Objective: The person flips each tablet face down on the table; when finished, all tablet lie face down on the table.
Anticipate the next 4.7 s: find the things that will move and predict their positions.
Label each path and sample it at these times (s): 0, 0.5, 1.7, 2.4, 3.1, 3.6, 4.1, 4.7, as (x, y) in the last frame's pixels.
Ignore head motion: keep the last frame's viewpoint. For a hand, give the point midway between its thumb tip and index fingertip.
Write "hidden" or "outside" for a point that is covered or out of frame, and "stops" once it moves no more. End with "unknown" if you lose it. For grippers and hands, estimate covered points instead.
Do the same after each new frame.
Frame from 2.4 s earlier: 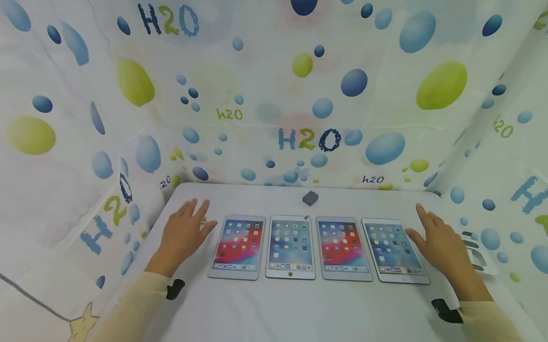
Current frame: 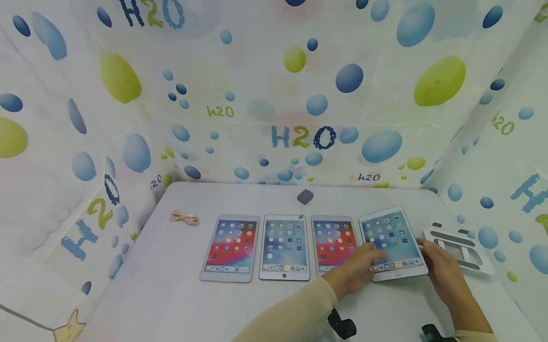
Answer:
tablet with blue screen and gold back: (392, 243) (367, 233) (385, 246) stops
tablet with red screen and gold back: (337, 246) (337, 246) (337, 246) (337, 246) (337, 246) (339, 247) (334, 238) (326, 228)
left hand: (376, 249) (368, 235) (368, 256) (325, 242) (319, 243) (318, 244) (324, 239) (311, 226)
right hand: (410, 239) (369, 245) (389, 250) (385, 253) (350, 240) (353, 236) (339, 232) (326, 239)

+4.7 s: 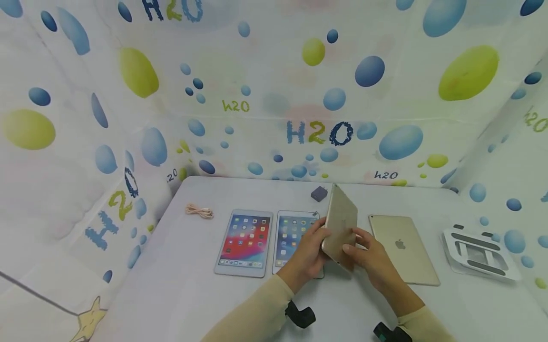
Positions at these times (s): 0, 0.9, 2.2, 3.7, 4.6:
tablet with red screen and gold back: (341, 227) (349, 243) stops
tablet with blue screen and gold back: (298, 242) (298, 242) (298, 242) (282, 231) (290, 232)
left hand: (326, 224) (326, 243) (273, 238) (276, 231) (268, 237)
right hand: (341, 238) (358, 245) (320, 240) (282, 230) (304, 238)

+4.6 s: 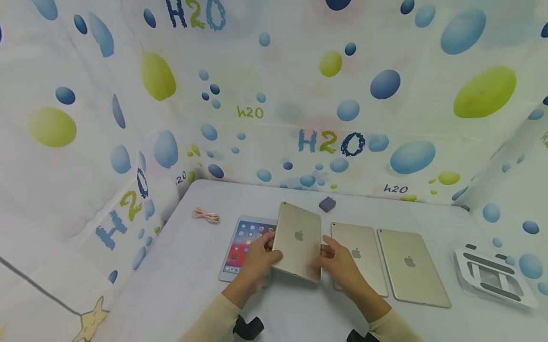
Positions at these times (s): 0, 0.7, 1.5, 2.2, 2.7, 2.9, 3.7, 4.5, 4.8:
tablet with blue screen and gold back: (298, 240) (305, 247) stops
tablet with red screen and gold back: (248, 248) (248, 248) (248, 248) (253, 250) (253, 241) (252, 235) (245, 225) (244, 229) (247, 229)
left hand: (276, 244) (282, 258) (251, 254) (231, 253) (237, 246) (239, 243) (237, 239) (215, 227) (216, 233)
right hand: (312, 247) (321, 247) (285, 249) (264, 250) (259, 244) (254, 242) (239, 236) (260, 231) (266, 229)

